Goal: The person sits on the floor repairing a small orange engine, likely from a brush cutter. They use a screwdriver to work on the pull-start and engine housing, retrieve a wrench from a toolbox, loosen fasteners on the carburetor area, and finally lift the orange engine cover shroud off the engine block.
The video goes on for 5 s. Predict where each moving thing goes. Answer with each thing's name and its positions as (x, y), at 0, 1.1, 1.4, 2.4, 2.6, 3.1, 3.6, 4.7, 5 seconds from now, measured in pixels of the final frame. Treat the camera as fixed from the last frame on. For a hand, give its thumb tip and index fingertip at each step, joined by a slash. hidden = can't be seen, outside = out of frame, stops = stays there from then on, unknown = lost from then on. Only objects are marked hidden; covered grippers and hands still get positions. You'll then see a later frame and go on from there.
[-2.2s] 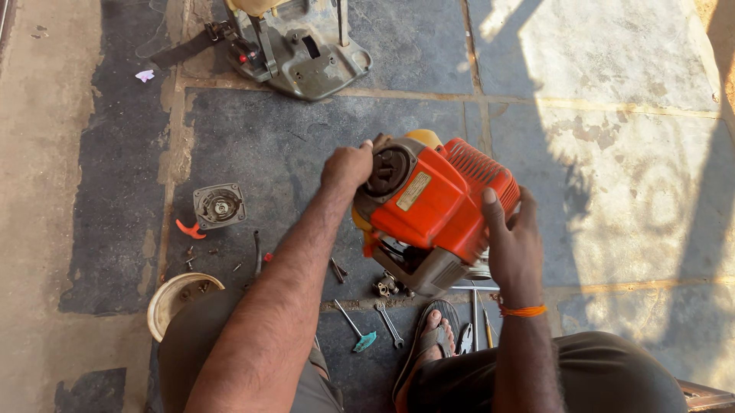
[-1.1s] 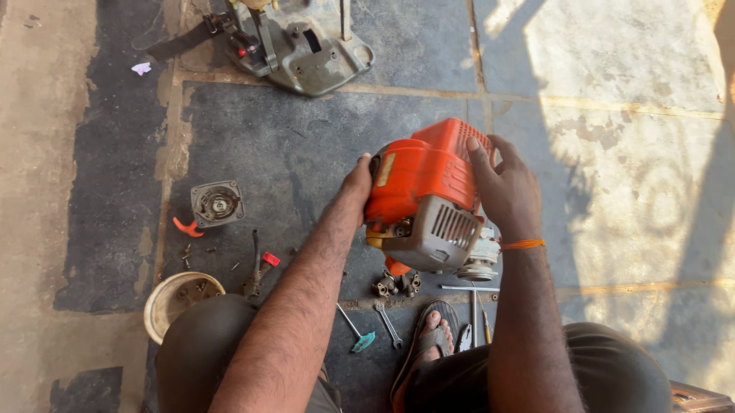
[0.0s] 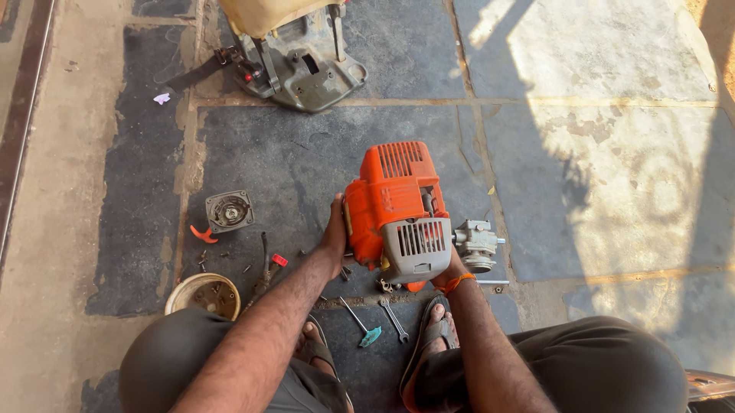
grey vented plastic cover: (416, 248) (419, 248) (419, 246) (420, 247) (419, 248) (420, 248) (428, 259) (310, 229) (297, 213)
left hand: (339, 187)/(370, 205) (407, 254)/(357, 189) (410, 257)/(372, 254) (424, 284)/(391, 260) (425, 283)/(391, 263) (423, 284)/(391, 265) (423, 294)/(394, 263) (308, 242)/(304, 243) (293, 224)/(295, 225)
right hand: (419, 213)/(399, 212) (429, 275)/(432, 211) (429, 274)/(432, 210) (431, 276)/(453, 213) (430, 275)/(453, 213) (430, 279)/(451, 219) (436, 291)/(449, 233) (449, 308)/(452, 276) (449, 302)/(454, 259)

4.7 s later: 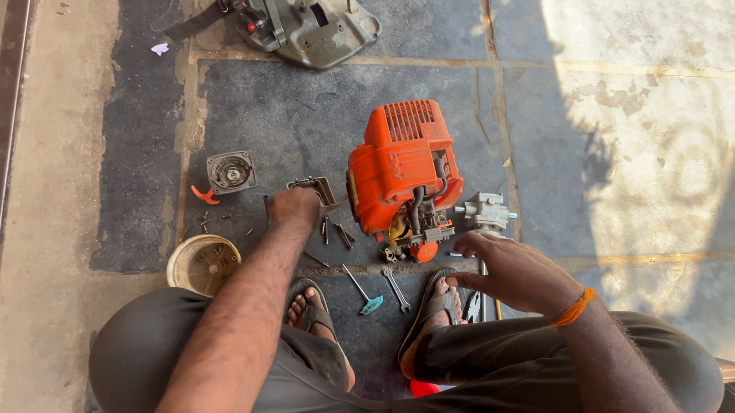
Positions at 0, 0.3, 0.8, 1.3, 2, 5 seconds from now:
orange brush cutter engine: (403, 176) (403, 176) (403, 176) (402, 176) (395, 149) (344, 158)
grey vented plastic cover: (314, 194) (298, 178) (290, 184) (281, 191) stops
left hand: (311, 207)/(307, 208) (296, 188)/(298, 189) (328, 159)/(308, 156) (390, 157)/(345, 137) (392, 143)/(339, 129) unknown
right hand: (452, 281)/(458, 249) (454, 276)/(461, 232) (444, 244)/(462, 200) (413, 247)/(462, 186) (470, 181)/(487, 149) (586, 387)/(592, 391)

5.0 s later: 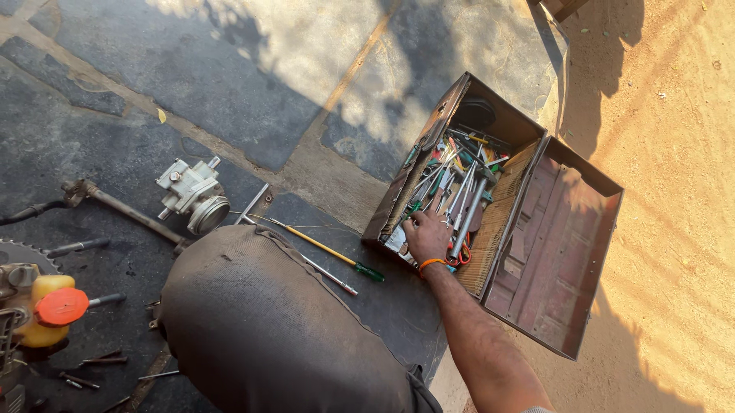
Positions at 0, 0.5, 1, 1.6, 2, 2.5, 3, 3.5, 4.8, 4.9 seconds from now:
orange brush cutter engine: (25, 312) (25, 312) (25, 312) (34, 246) (33, 241) (35, 239) (29, 254) (28, 266) (31, 244) (31, 242)
long silver offset ring spanner: hidden (500, 166) (443, 44) (166, 357) (155, 358) (106, 384) (126, 353) (178, 343) (183, 345) (169, 352)
right hand: (405, 211)/(412, 206) (521, 133)/(501, 136) (440, 77)/(410, 80) (131, 294)/(126, 319) (122, 289)/(112, 316) (96, 302)/(79, 348) (117, 299)/(115, 344) (149, 318)/(146, 324) (159, 320)/(157, 347) (146, 325)/(144, 353)

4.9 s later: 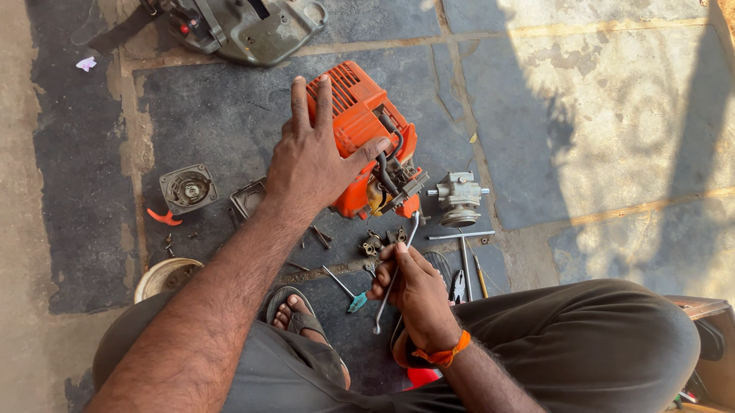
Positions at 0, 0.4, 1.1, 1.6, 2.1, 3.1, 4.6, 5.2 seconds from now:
long silver offset ring spanner: (396, 273) (382, 263) (385, 251) (375, 254) (385, 225) (396, 249) hidden (396, 246)
left hand: (383, 145)/(319, 79) (389, 147)/(322, 78) (390, 146)/(326, 79) (396, 165)/(324, 77) (390, 165)/(328, 79) stops
right hand: (405, 245)/(382, 258) (383, 237)/(371, 234) (385, 228)/(373, 236) (362, 247)/(359, 246) (369, 230)/(378, 230) (416, 223)/(393, 240) (395, 216)/(405, 214) (401, 223)/(390, 238)

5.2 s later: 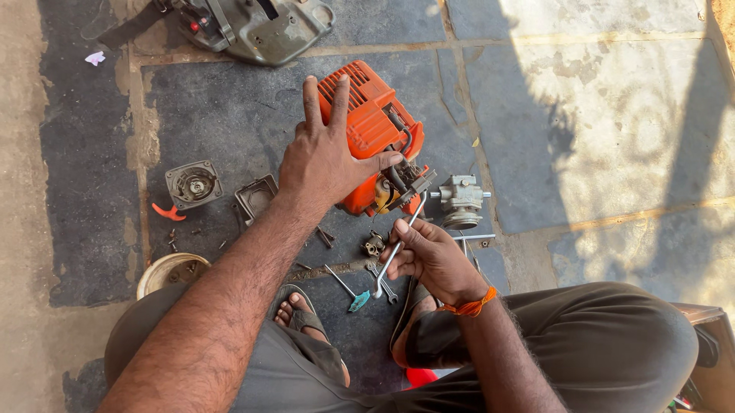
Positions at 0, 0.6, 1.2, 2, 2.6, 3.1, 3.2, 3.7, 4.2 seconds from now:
long silver offset ring spanner: (400, 244) (405, 236) (391, 239) (385, 254) (377, 249) (395, 243) (384, 256) (382, 254) (382, 249)
right hand: (405, 222)/(395, 237) (415, 218)/(400, 232) (397, 218)/(388, 232) (389, 234)/(380, 244) (382, 231)/(373, 244) (384, 237)/(390, 247) (383, 240)/(383, 253) (393, 229)/(383, 245) (393, 223)/(382, 247)

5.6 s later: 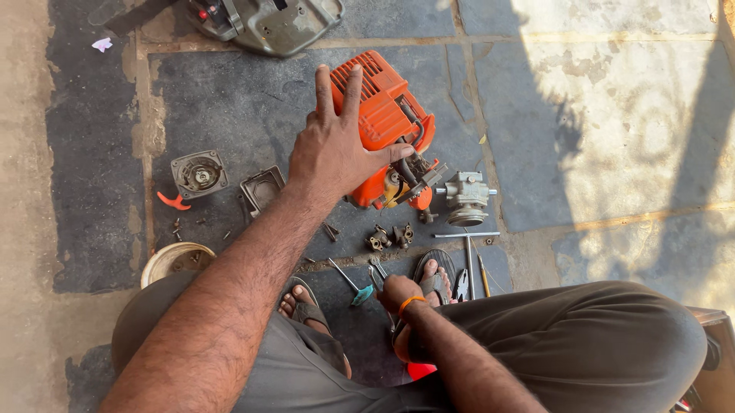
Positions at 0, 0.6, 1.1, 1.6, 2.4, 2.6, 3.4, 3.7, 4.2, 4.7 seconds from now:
left hand: (409, 156)/(351, 70) (411, 158)/(352, 74) outside/(696, 288) outside/(703, 319) (338, 113)/(302, 100) (365, 124)/(319, 101) (366, 122)/(328, 114) (372, 126)/(333, 113) (377, 128)/(339, 115) (381, 132)/(343, 115)
right hand: (367, 290)/(386, 292) (439, 189)/(417, 206) (425, 186)/(416, 195) (426, 181)/(420, 188) (425, 184)/(409, 196) (419, 190)/(403, 199) (417, 193)/(408, 203) (421, 197)/(418, 198) (430, 203)/(420, 195) (429, 203)/(422, 196)

